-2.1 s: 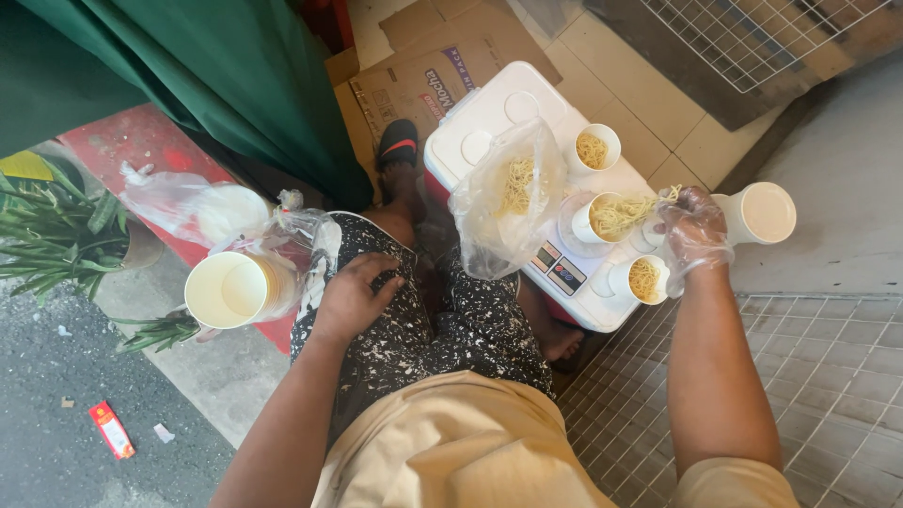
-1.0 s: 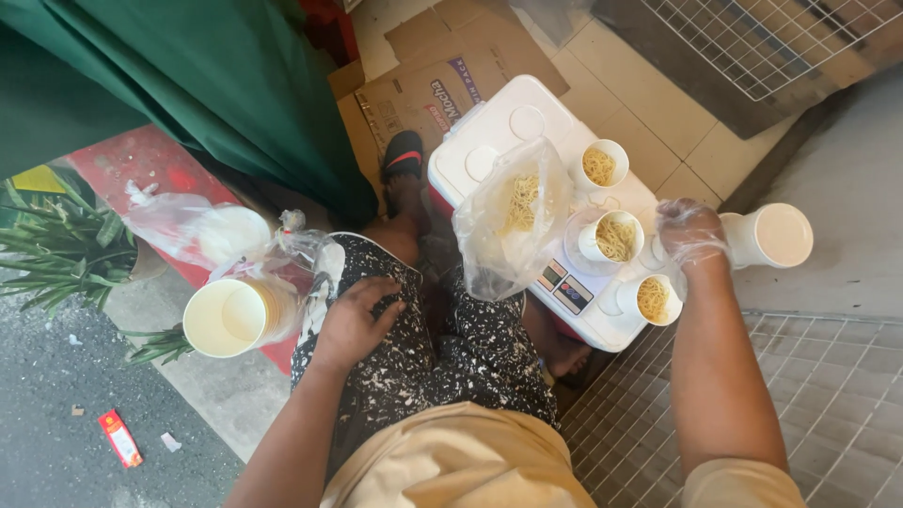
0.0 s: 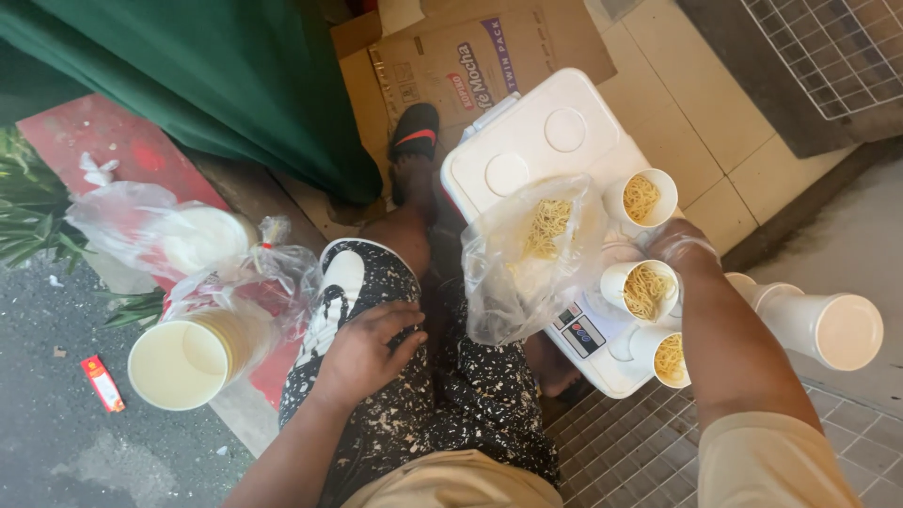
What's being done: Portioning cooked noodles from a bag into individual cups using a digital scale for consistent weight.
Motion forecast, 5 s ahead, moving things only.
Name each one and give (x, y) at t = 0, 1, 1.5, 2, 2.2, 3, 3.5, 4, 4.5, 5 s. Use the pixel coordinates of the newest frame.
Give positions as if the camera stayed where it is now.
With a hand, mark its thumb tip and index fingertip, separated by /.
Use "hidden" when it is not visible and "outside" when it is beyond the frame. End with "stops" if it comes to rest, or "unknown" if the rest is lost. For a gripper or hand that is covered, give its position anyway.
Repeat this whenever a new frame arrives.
left hand: (423, 334)/(425, 318) (483, 315)/(482, 298) (475, 339)/(472, 300) (482, 362)/(472, 322) (483, 366)/(472, 323) (560, 380)/(526, 356) (616, 314)/(608, 282) (606, 317)/(602, 285) (628, 313)/(638, 279) (623, 291)/(631, 288)
right hand: (662, 232)/(666, 237) (550, 274)/(536, 238) (728, 294)/(747, 288) (633, 309)/(647, 281) (632, 297)/(628, 273) (674, 294)/(670, 291) (674, 275)/(665, 266) (633, 287)/(643, 284) (666, 283)/(658, 276) (683, 294)/(677, 289)

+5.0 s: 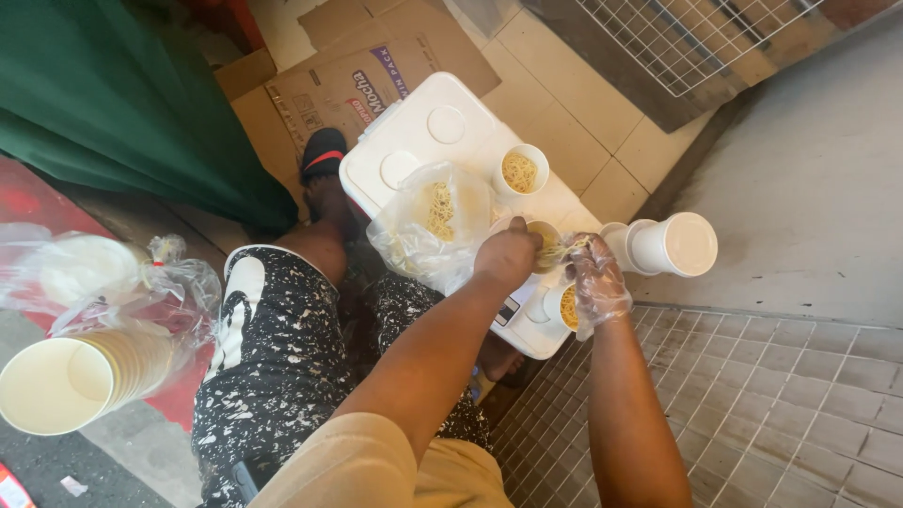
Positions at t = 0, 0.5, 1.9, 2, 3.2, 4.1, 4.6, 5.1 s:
left hand: (527, 254)/(535, 251) (545, 273)/(547, 227) (521, 268)/(524, 249) (535, 290)/(528, 272) (372, 259)/(328, 260) (347, 259)/(345, 240) (324, 266)/(324, 245) (321, 264)/(322, 241)
right hand: (574, 244)/(569, 241) (581, 237)/(571, 233) (647, 209)/(646, 194) (632, 198)/(625, 188) (572, 269)/(574, 250) (540, 281)/(536, 279) (556, 243)/(554, 237) (521, 235)/(521, 236)

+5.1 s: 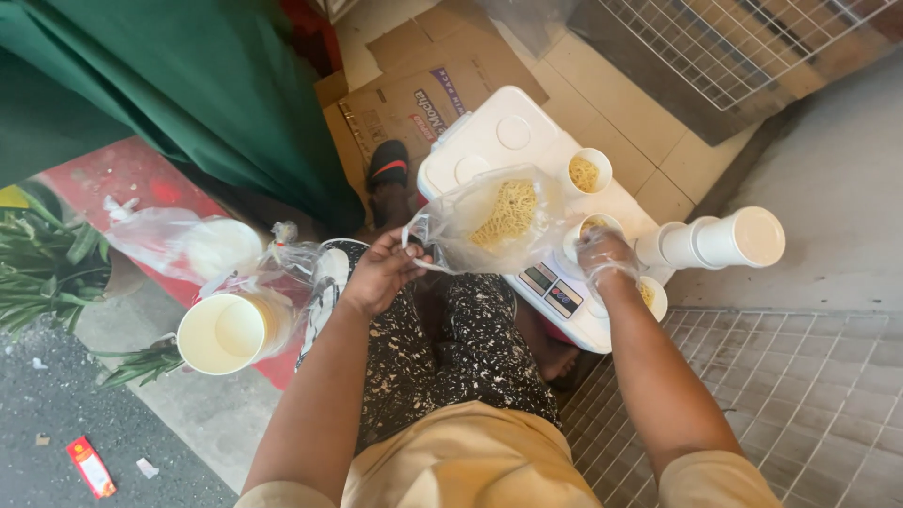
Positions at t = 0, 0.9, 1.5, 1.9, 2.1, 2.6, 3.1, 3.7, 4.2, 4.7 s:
clear plastic bag of noodles: (490, 220) (490, 220) (492, 222) (494, 223) (493, 224) (496, 213) (498, 224) (521, 202) (516, 193) (515, 189)
white paper cup with noodles: (595, 236) (594, 238) (640, 191) (619, 197) stops
left hand: (414, 251)/(413, 231) (412, 251)/(413, 230) (427, 245)/(426, 226) (461, 244)/(444, 223) (466, 245)/(448, 236) (450, 195)/(446, 181) (445, 205)/(444, 203) (459, 196)/(464, 188) (452, 187)/(457, 176) (451, 186)/(457, 178)
right hand: (584, 234)/(582, 236) (582, 257)/(622, 204) (602, 215)/(652, 174) (609, 197)/(630, 192) (509, 238)/(499, 232) (527, 211)/(545, 188) (506, 199)/(513, 196) (559, 155)/(556, 147) (555, 150)/(557, 137) (560, 166)/(569, 156)

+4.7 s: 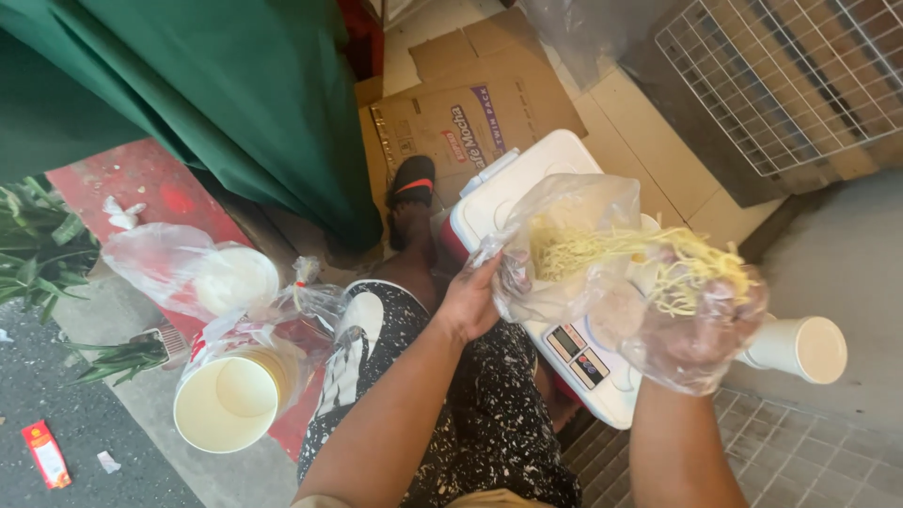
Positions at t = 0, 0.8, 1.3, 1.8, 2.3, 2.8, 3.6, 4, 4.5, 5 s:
right hand: (645, 257)/(657, 248) (558, 254)/(558, 241) (606, 251)/(600, 247) (587, 241)/(593, 225) (667, 223)/(654, 212) (567, 251)/(558, 239) (594, 230)/(598, 218) (598, 233)/(603, 221) (626, 232)/(628, 218) (554, 257)/(553, 232)

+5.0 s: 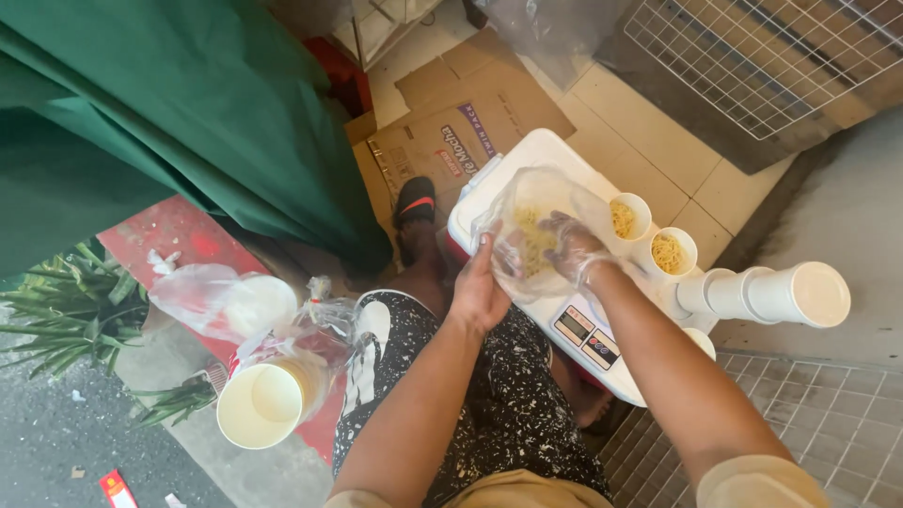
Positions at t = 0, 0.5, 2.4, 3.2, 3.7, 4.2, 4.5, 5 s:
clear plastic bag of noodles: (536, 233) (544, 230) (532, 211) stops
empty white paper cup: (260, 405) (260, 405) (260, 405) (263, 403) (268, 412) (569, 400) (665, 312) (627, 303)
left hand: (487, 234)/(498, 222) (535, 281)/(508, 268) (432, 460)/(418, 423) (282, 441)/(292, 430) (280, 446)/(275, 440) (497, 443)/(502, 409) (444, 397)/(427, 356) (436, 376)/(420, 348)
right hand: (547, 248)/(543, 225) (617, 186)/(596, 147) (648, 371)/(649, 360) (632, 388)/(617, 363) (646, 395)/(646, 380) (577, 410)/(564, 389) (648, 324)/(642, 321) (634, 308)/(631, 301)

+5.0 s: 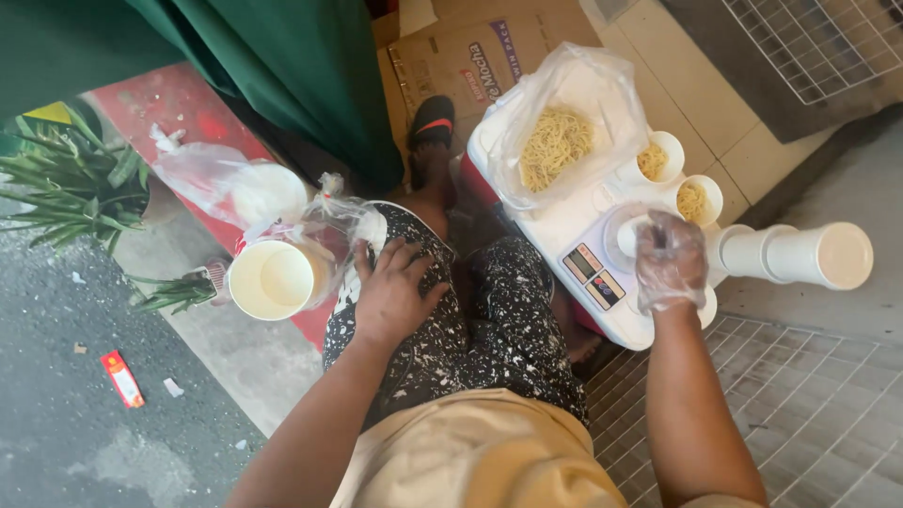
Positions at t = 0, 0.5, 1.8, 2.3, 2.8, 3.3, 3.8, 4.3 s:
left hand: (445, 286)/(431, 258) (446, 276)/(433, 253) (441, 280)/(431, 258) (442, 280)/(431, 257) (443, 274)/(433, 252) (442, 281)/(431, 260) (443, 280)/(430, 260) (532, 173)/(518, 163)
right hand: (646, 251)/(645, 244) (552, 148)/(555, 138) (602, 152)/(616, 146) (550, 127)/(557, 128) (555, 140)/(561, 133) (652, 84)/(660, 67) (631, 98)/(619, 81) (635, 106)/(625, 88)

